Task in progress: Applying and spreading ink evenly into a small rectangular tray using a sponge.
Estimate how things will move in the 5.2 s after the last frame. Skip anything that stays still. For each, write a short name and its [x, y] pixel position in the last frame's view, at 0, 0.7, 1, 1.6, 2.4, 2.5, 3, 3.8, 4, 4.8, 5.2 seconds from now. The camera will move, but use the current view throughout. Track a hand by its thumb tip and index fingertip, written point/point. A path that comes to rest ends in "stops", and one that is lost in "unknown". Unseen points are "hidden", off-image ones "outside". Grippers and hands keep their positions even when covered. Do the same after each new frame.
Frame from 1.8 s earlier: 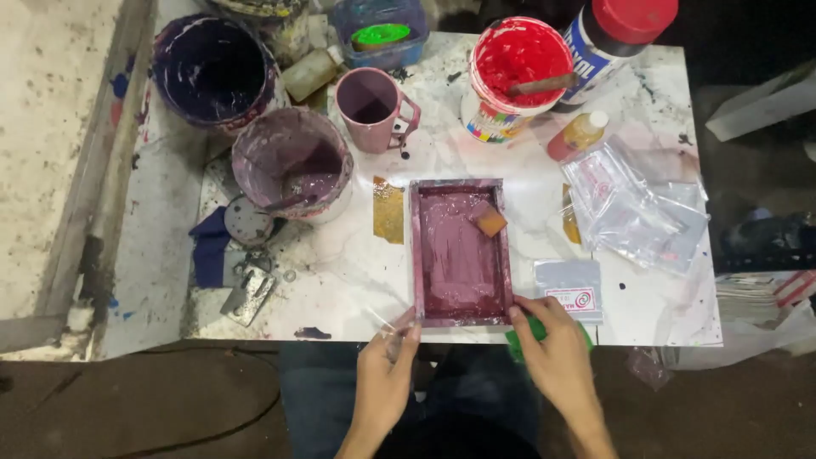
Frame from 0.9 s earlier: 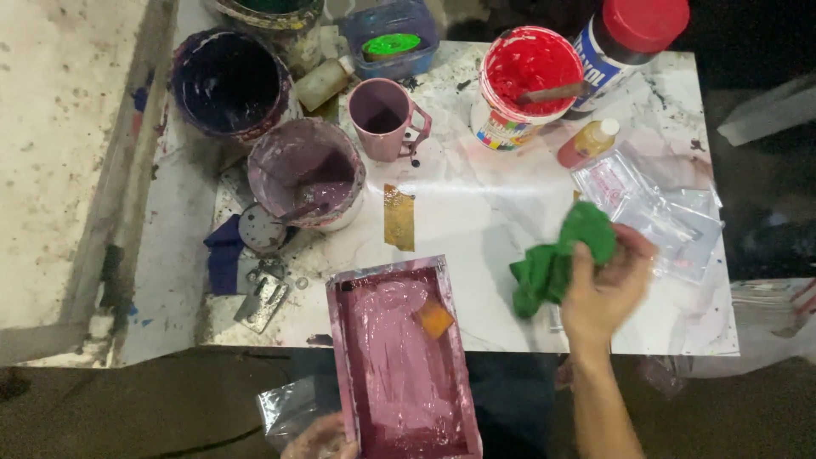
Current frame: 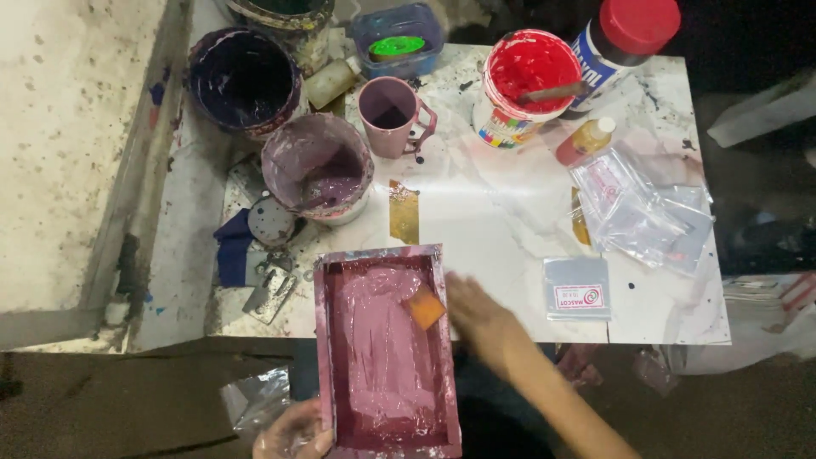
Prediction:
pink-inked rectangular tray frame: [386, 353] [458, 300] [545, 275] [746, 260] [801, 278] [798, 274] [746, 268] [725, 255] [733, 260] [755, 265] [790, 280]
green cloth: [530, 187] [664, 207] stops
clear plastic sheet: [259, 399] [356, 365] [411, 323] [467, 224] [480, 224] [479, 222] stops
left hand: [334, 432]/[329, 404] [406, 367]/[404, 349] [434, 315]/[444, 294] [478, 204]/[449, 200] [545, 251]/[541, 204] [545, 244]/[538, 197] [474, 240]/[458, 199] [474, 263]/[439, 213] [563, 252]/[560, 211] [594, 268]/[583, 220] [621, 259]/[602, 212]
right hand: [457, 317]/[439, 281] [574, 322]/[539, 303] [608, 340]/[595, 318] [766, 378]/[733, 340] [775, 350]/outside [766, 349]/outside [773, 369]/[745, 336] [747, 347]/[727, 297] [756, 357]/[738, 307] [747, 343]/[774, 350] [740, 341]/[810, 384]

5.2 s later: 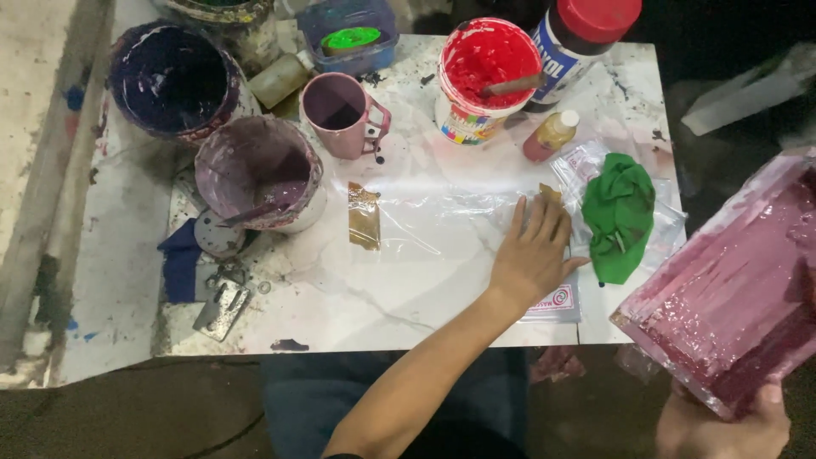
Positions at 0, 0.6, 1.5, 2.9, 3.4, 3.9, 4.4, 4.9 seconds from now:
pink-inked rectangular tray frame: [750, 280] [743, 277] [569, 262] [692, 273] [685, 267] [607, 262] [413, 269] [400, 276]
clear plastic sheet: [446, 221] [450, 219] [439, 226] [446, 222] [446, 219] [439, 221] [473, 225] [473, 225]
small plastic pouch with red logo: [556, 301] [554, 289] hidden [604, 305] stops
left hand: [586, 260]/[566, 211] [579, 345]/[568, 287] [403, 261]/[377, 231] [578, 292]/[555, 225] [583, 283]/[566, 216] [476, 267]/[464, 222] [355, 284]/[359, 263] [343, 297]/[343, 273]
right hand: [702, 344]/[769, 389] [706, 335]/[760, 384] [607, 339]/[590, 319] [704, 363]/[700, 308] [695, 361]/[692, 305] [630, 341]/[616, 325] [470, 308]/[450, 305] [458, 312]/[459, 273]

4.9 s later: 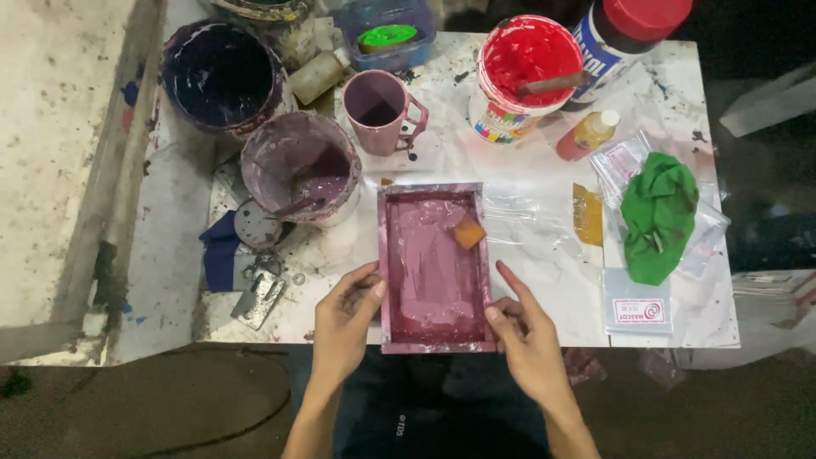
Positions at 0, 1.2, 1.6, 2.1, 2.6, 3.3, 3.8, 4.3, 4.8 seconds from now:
pink-inked rectangular tray frame: [436, 268] [428, 263] [494, 269] [425, 248] [418, 230] [475, 258] [416, 229] stops
small orange sponge squeegee: [468, 232] [468, 232] [468, 232] [468, 232] [468, 232] [468, 232] [468, 232] [468, 232] [415, 195]
left hand: [381, 286]/[379, 262] [375, 282]/[374, 262] [442, 284]/[438, 262] [382, 258]/[379, 242] [370, 239]/[367, 226] [426, 273]/[424, 251] [369, 240]/[367, 226] [367, 238]/[365, 224] [423, 312]/[371, 222]
right hand: [494, 305]/[494, 267] [622, 247]/[679, 219] [557, 265]/[551, 245] [475, 243]/[473, 220] [469, 224]/[468, 204] [528, 252]/[529, 234] [469, 222]/[467, 204] [467, 220]/[467, 203] [443, 217]/[455, 186]

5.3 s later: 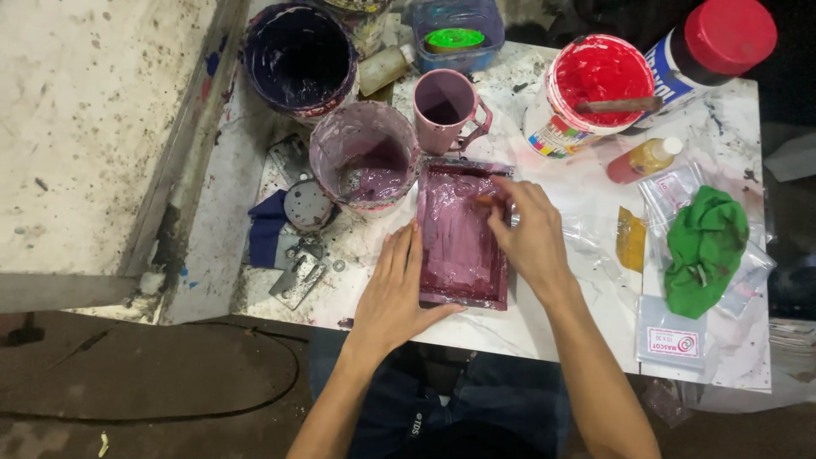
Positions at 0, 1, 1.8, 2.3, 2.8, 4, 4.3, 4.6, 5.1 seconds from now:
small orange sponge squeegee: [486, 201] [397, 195] [400, 204] [407, 249] [389, 202] [388, 272] [396, 205] stops
right hand: [495, 210]/[489, 190] [470, 207]/[468, 196] [473, 216]/[467, 208] [479, 263]/[467, 256] [473, 202]/[470, 193] [469, 277]/[465, 273] [471, 206]/[471, 197] [468, 204]/[467, 197] [466, 216]/[467, 214]

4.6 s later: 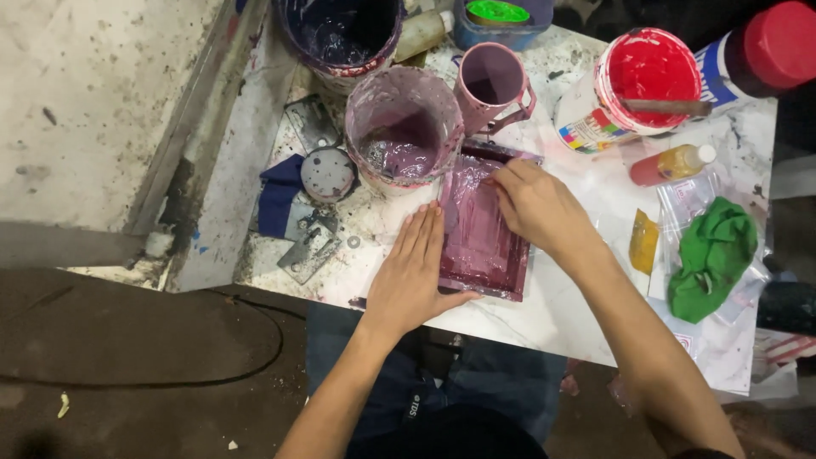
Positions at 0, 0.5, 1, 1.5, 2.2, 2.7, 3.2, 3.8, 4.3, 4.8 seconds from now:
small orange sponge squeegee: [488, 181] [488, 186] [481, 268] [495, 180] [505, 194] [500, 176] [484, 240] [494, 181] [488, 209] [482, 278]
right hand: [496, 192]/[496, 185] [492, 204]/[492, 202] [487, 273]/[481, 267] [496, 183]/[497, 173] [511, 196]/[511, 187] [499, 185]/[498, 175] [494, 251]/[485, 240] [492, 192]/[489, 182] [496, 220]/[489, 209] [488, 284]/[476, 275]

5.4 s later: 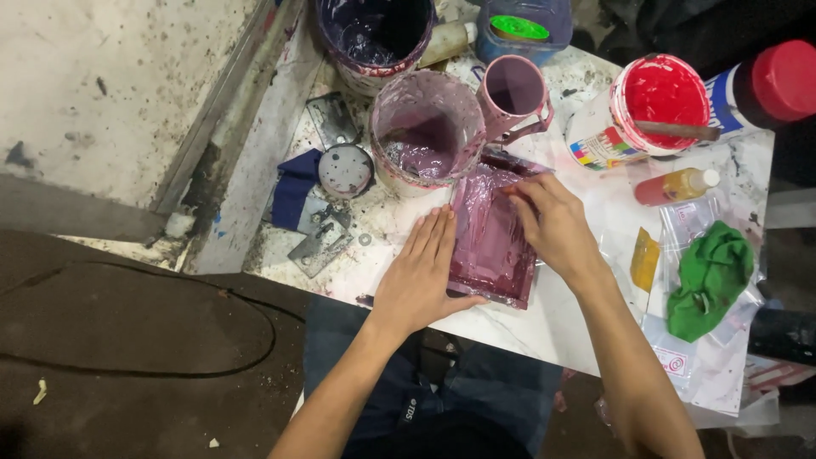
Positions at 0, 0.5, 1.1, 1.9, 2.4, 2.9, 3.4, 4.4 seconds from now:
small orange sponge squeegee: [509, 190] [526, 193] [536, 205] [528, 181] [508, 190] [489, 265] [512, 186] [532, 180]
right hand: [511, 195]/[510, 185] [530, 199]/[531, 192] [532, 211]/[535, 205] [527, 191]/[528, 181] [510, 198]/[510, 191] [498, 273]/[491, 269] [513, 196]/[514, 185] [523, 193]/[530, 183]

